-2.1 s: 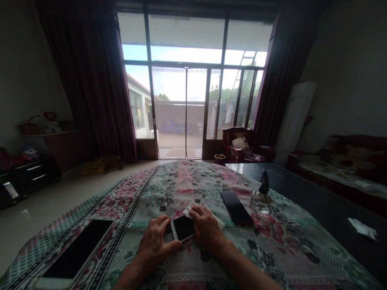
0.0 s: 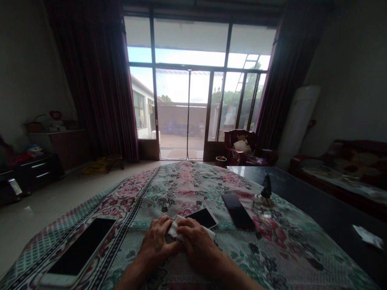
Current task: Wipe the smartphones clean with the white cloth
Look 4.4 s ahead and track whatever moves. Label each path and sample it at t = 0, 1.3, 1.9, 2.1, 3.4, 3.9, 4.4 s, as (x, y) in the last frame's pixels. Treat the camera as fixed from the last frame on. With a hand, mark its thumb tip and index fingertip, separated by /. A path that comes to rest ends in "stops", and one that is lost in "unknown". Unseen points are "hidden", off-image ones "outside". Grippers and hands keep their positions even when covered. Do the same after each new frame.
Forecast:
right hand: (183, 237)/(173, 237) (184, 234)/(177, 236) (186, 231)/(179, 228) (186, 236)/(179, 234) (188, 235)/(183, 234) (187, 239)/(177, 225) (185, 234)/(183, 238)

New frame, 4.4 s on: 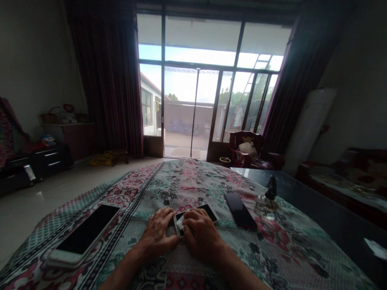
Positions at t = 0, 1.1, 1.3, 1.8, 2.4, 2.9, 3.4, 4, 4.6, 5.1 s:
white cloth: (181, 223) (181, 216) (181, 216) (178, 225) (179, 220) (204, 209) (198, 223) (200, 212) (200, 211) (207, 210)
right hand: (186, 227)/(183, 231) (187, 223)/(180, 222) (186, 222)/(179, 218) (186, 232)/(177, 230) (184, 224)/(177, 221) (207, 211)/(203, 204) (200, 235)/(197, 221) (202, 219)/(198, 208) (203, 220)/(199, 209) (207, 217)/(205, 206)

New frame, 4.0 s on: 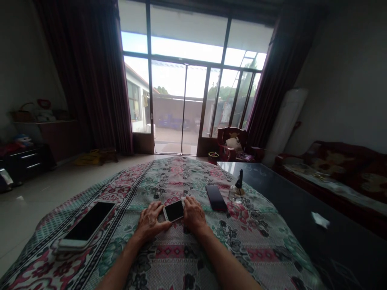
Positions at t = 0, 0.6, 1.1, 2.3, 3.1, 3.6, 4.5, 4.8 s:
white smartphone: (178, 209) (177, 210) (179, 209) (181, 207) (179, 208) (181, 207) (176, 211) (170, 213)
white cloth: (184, 201) (184, 200) (190, 199) (173, 205) (180, 201) (171, 205) (185, 200) (181, 204)
left hand: (167, 222)/(165, 206) (167, 222)/(165, 207) (168, 222)/(168, 204) (168, 220)/(166, 198) (168, 221)/(167, 198) (168, 221)/(168, 199) (160, 224)/(163, 200) (158, 222)/(162, 199)
right hand: (186, 206)/(183, 198) (186, 207)/(183, 199) (190, 204)/(189, 196) (178, 212)/(171, 207) (183, 208)/(178, 201) (176, 212)/(169, 205) (187, 205)/(184, 200) (186, 206)/(180, 203)

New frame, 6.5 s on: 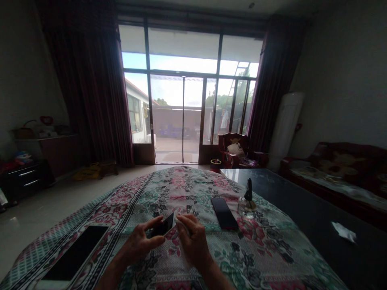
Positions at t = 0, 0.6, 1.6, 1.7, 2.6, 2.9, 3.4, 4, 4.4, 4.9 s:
white smartphone: (158, 230) (161, 230) (167, 235) (166, 235) (164, 233) (167, 238) (168, 239) (168, 238) (167, 234) (165, 233)
white cloth: (178, 224) (182, 228) (190, 242) (189, 242) (186, 241) (193, 251) (193, 253) (194, 252) (193, 255) (194, 257)
left hand: (162, 237)/(164, 216) (164, 238)/(167, 217) (167, 246)/(172, 220) (167, 246)/(173, 220) (165, 242)/(169, 218) (170, 250)/(173, 221) (172, 251)/(173, 223) (172, 249)/(172, 221) (171, 245)/(170, 219) (171, 242)/(170, 218)
right hand: (180, 222)/(174, 218) (183, 218)/(176, 217) (188, 220)/(183, 219) (188, 222)/(182, 219) (187, 231)/(179, 225) (190, 225)/(183, 222) (190, 225)/(183, 223) (189, 225)/(183, 222) (187, 227)/(182, 223) (187, 228)/(182, 225)

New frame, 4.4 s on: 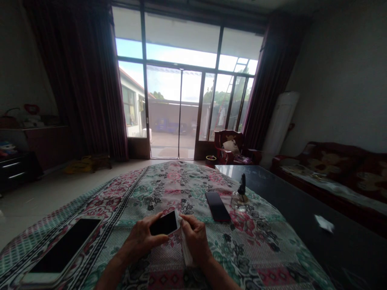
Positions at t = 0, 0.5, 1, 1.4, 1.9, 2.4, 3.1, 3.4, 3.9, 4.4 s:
white smartphone: (161, 226) (159, 225) (146, 225) (162, 240) (165, 240) (163, 237) (159, 227) (160, 226) (155, 221) (156, 224)
white cloth: (186, 246) (187, 248) (187, 236) (188, 232) (191, 227) (191, 227) (191, 228) (185, 236) (177, 246) (178, 246)
left hand: (164, 237)/(164, 212) (165, 234)/(164, 211) (155, 227)/(147, 214) (143, 223)/(146, 213) (155, 253)/(174, 221) (159, 252)/(173, 222) (165, 242)/(170, 212) (164, 234)/(169, 210) (161, 227)/(163, 204) (162, 232)/(165, 206)
right hand: (181, 219)/(176, 216) (181, 220)/(176, 218) (186, 214)/(182, 212) (189, 213)/(184, 211) (193, 210)/(189, 208) (193, 210)/(189, 208) (191, 209)/(188, 206) (183, 212)/(179, 211) (177, 222)/(169, 218) (179, 221)/(172, 217)

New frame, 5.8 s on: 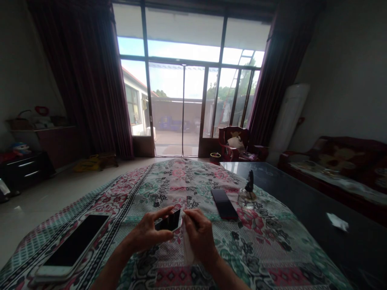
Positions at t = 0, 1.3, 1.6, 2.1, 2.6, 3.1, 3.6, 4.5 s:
white smartphone: (164, 224) (161, 220) (155, 224) (154, 227) (155, 224) (166, 225) (167, 227) (174, 225)
white cloth: (187, 240) (191, 236) (193, 235) (185, 217) (184, 217) (183, 215) (176, 226) (188, 237)
left hand: (168, 234)/(174, 207) (169, 226)/(165, 204) (167, 230)/(164, 208) (141, 242)/(153, 215) (141, 237)/(155, 210) (140, 219)/(146, 205) (158, 219)/(158, 210) (166, 217)/(170, 206)
right hand: (186, 217)/(181, 214) (190, 212)/(186, 214) (192, 211)/(188, 210) (192, 224)/(184, 221) (192, 224)/(184, 221) (190, 220)/(184, 219) (185, 226)/(177, 226) (191, 218)/(185, 217)

